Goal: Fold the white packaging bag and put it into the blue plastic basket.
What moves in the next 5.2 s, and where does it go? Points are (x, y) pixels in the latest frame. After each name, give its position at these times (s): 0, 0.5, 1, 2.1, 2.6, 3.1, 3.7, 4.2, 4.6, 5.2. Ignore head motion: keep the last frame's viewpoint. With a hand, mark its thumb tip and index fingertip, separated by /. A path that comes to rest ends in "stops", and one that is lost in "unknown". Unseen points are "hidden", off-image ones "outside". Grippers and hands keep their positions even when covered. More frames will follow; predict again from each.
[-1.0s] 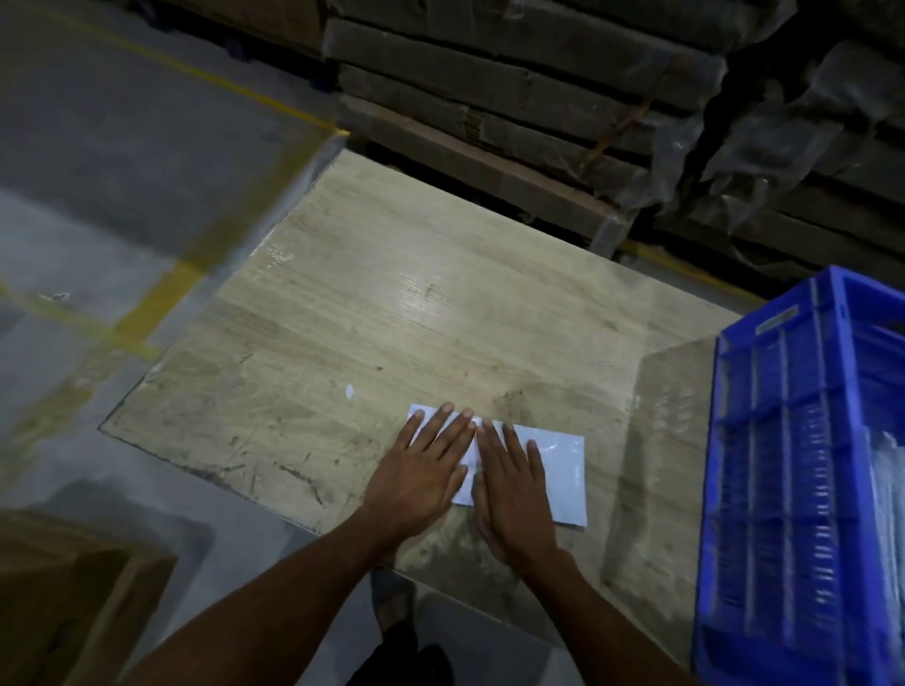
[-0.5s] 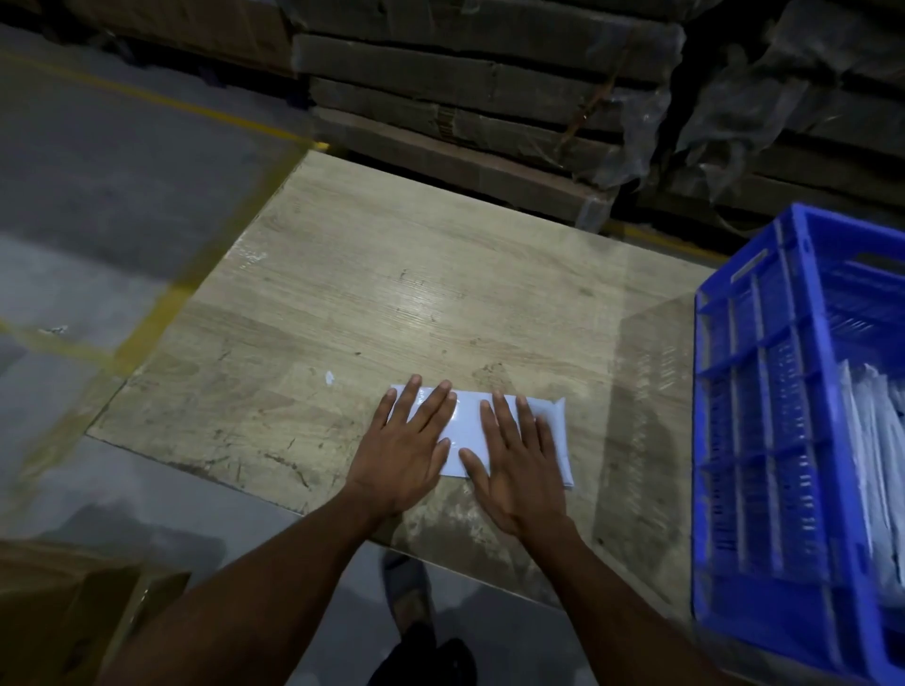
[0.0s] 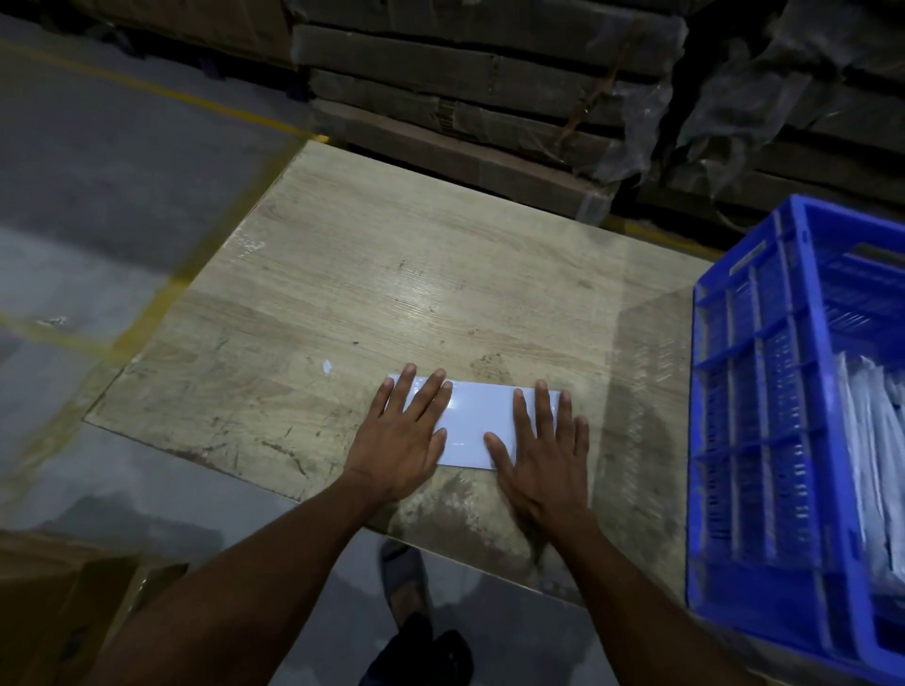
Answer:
white packaging bag: (477, 424) (477, 424) (477, 424) (477, 424) (476, 420) (500, 373) (501, 424) (480, 436) stops
left hand: (442, 429)/(440, 383) (469, 429)/(470, 395) (416, 425)/(411, 379) (426, 425)/(414, 374) (412, 443)/(426, 392) (419, 426)/(395, 364) (426, 428)/(407, 375) (429, 433)/(428, 387) (431, 436)/(427, 386) (449, 445)/(442, 398)
right hand: (495, 437)/(525, 391) (493, 429)/(499, 389) (440, 424)/(445, 386) (469, 468)/(478, 434) (466, 478)/(449, 455) (529, 434)/(500, 399) (489, 440)/(494, 413) (442, 451)/(452, 404) (497, 456)/(514, 400) (511, 449)/(528, 397)

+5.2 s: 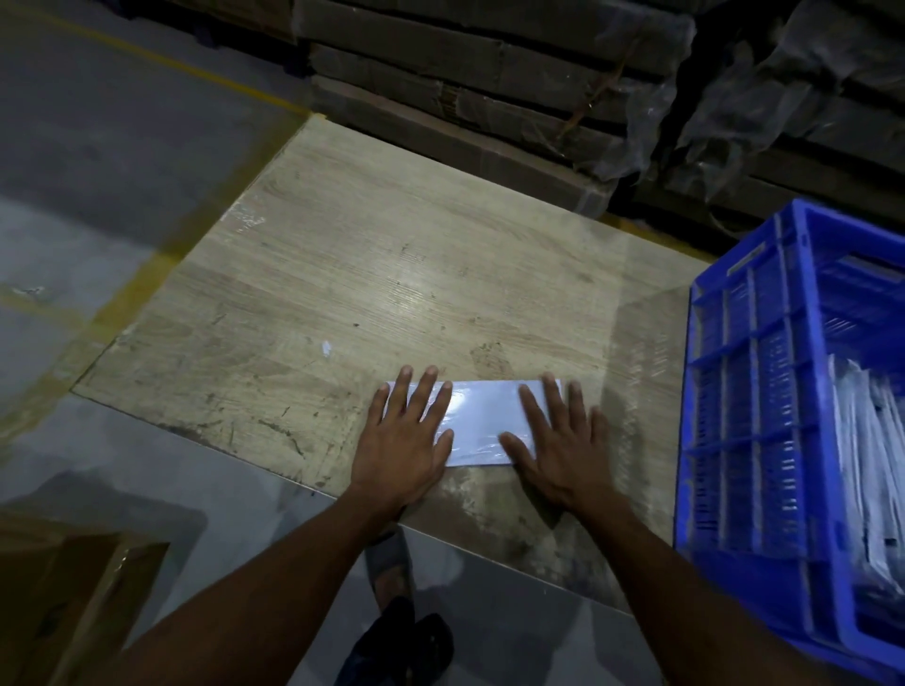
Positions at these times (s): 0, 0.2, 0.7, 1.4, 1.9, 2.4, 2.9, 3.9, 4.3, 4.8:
white packaging bag: (479, 421) (479, 421) (479, 421) (496, 416) (569, 399) outside outside outside outside hidden
left hand: (447, 430)/(441, 384) (447, 432)/(440, 383) (448, 431)/(448, 384) (423, 431)/(459, 387) (457, 413)/(451, 369) (721, 361)/(708, 325) outside outside outside outside/(885, 425)
right hand: (508, 436)/(527, 386) (504, 438)/(527, 382) (481, 475)/(495, 436) (485, 472)/(463, 458) (576, 421)/(556, 392) outside outside outside outside outside/(903, 450)

